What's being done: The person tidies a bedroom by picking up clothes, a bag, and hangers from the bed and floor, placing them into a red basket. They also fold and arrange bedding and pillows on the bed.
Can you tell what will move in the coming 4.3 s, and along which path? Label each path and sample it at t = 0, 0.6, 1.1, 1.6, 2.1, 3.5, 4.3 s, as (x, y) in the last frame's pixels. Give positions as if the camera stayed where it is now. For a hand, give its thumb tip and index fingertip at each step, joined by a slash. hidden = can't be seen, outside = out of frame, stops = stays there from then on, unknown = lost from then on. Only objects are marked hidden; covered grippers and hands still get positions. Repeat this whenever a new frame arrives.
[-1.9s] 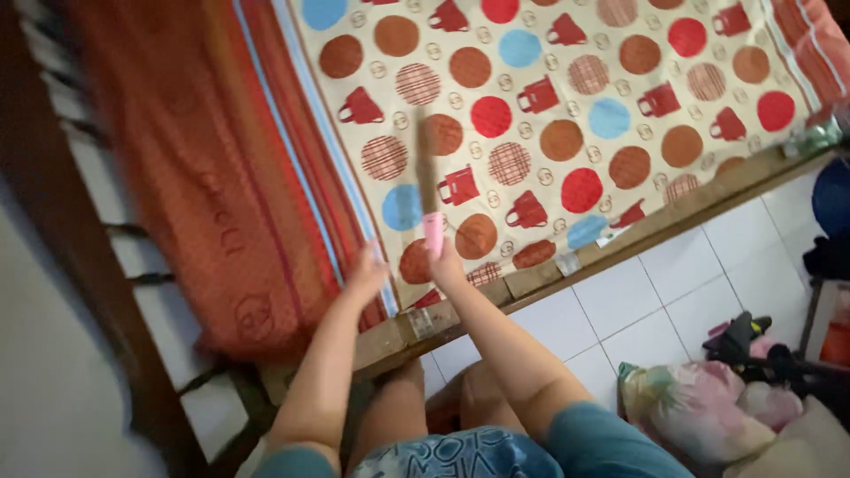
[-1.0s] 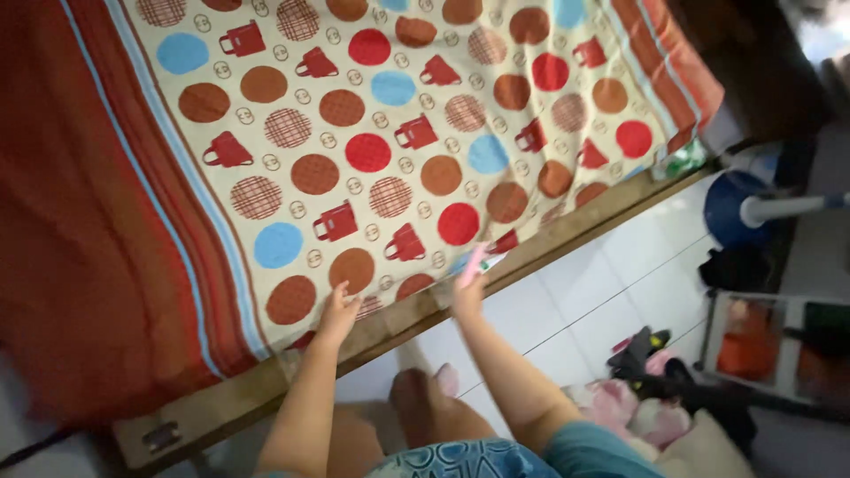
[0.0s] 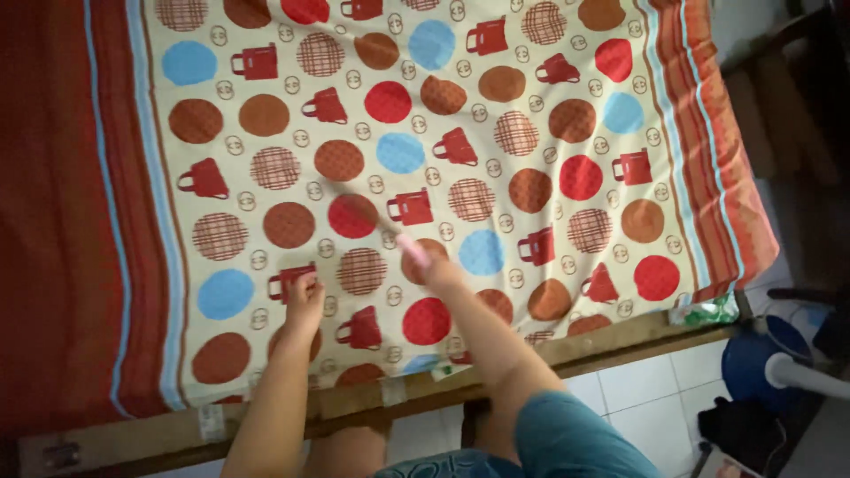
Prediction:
stick broom with pink handle: (379, 223) (573, 142) (465, 141) (519, 175) (770, 243) (514, 367) (528, 356)
patterned bed sheet with circles and handbags: (359, 146) (396, 141) (383, 139) (413, 135) (436, 125) (494, 216) (588, 188)
left hand: (323, 279)/(318, 271) (472, 256)/(458, 231) (455, 292)/(455, 287) (468, 234)/(461, 229) (479, 273)/(469, 264) (478, 426)/(464, 414) (726, 305)/(724, 295)
right hand: (419, 260)/(422, 247) (565, 198)/(584, 192) (513, 191)/(513, 184) (539, 228)/(550, 216) (707, 248)/(718, 236) (606, 397)/(597, 376) (804, 317)/(796, 304)

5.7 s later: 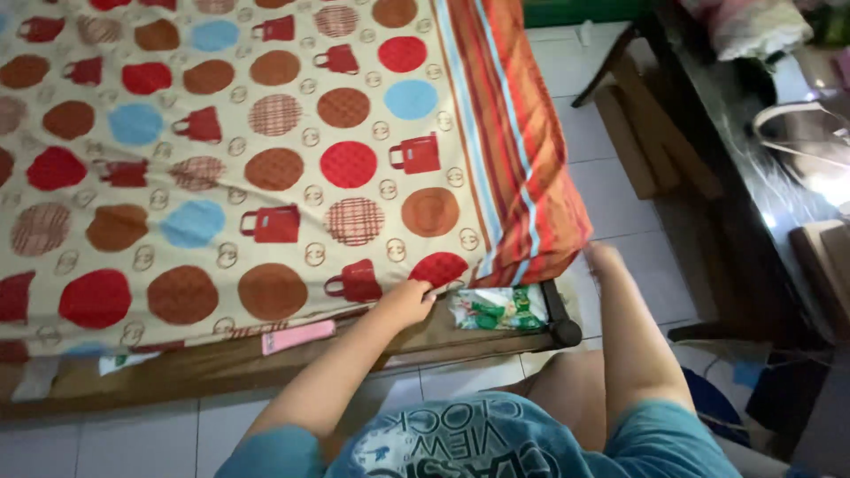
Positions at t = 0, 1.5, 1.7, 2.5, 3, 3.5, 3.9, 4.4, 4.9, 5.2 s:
patterned bed sheet with circles and handbags: (173, 86) (257, 103) (253, 90) (214, 138) (153, 157) (168, 218) stops
white tube with green cap: (127, 360) (127, 360) (127, 360) (127, 360) (127, 360) (127, 360) (127, 360) (129, 345) (332, 313) (402, 329)
left hand: (435, 300)/(428, 298) (477, 265)/(472, 239) (468, 250)/(466, 225) (456, 252)/(451, 238) (408, 324)/(392, 322) (346, 316)/(337, 297) (285, 329)/(277, 327) (169, 333)/(110, 322) (380, 356)/(348, 316) (300, 331)/(289, 318)
right hand: (591, 233)/(585, 240) (556, 215)/(559, 206) (550, 192)/(547, 184) (593, 226)/(591, 223) (417, 294)/(421, 285) (392, 319)/(397, 293) (339, 321)/(346, 293) (358, 303)/(349, 292) (363, 310)/(349, 298) (416, 323)/(410, 305)

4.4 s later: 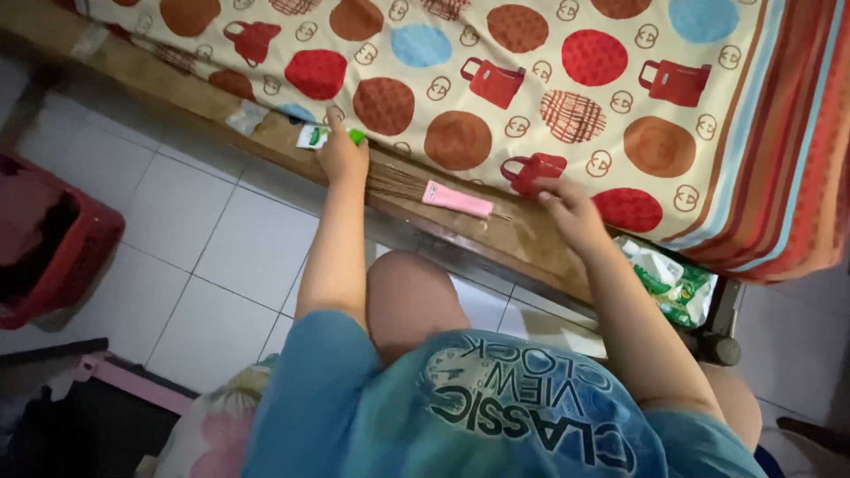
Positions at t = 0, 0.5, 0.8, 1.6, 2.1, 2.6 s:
stick broom with pink handle: (405, 187) (405, 187) (407, 186) (459, 156) outside (450, 44)
white tube with green cap: (328, 137) (527, 194) (561, 249) (575, 244) (575, 244) hidden
left hand: (364, 142)/(331, 107) (561, 255)/(553, 202) (489, 196)/(482, 179) (546, 229)/(544, 225) (555, 142)/(585, 35) (15, 90)/(7, 47)
right hand: (544, 201)/(538, 187) (554, 208)/(540, 191) (581, 251)/(580, 232) (570, 192)/(545, 209) (624, 89)/(609, 102) (441, 92)/(455, 87)

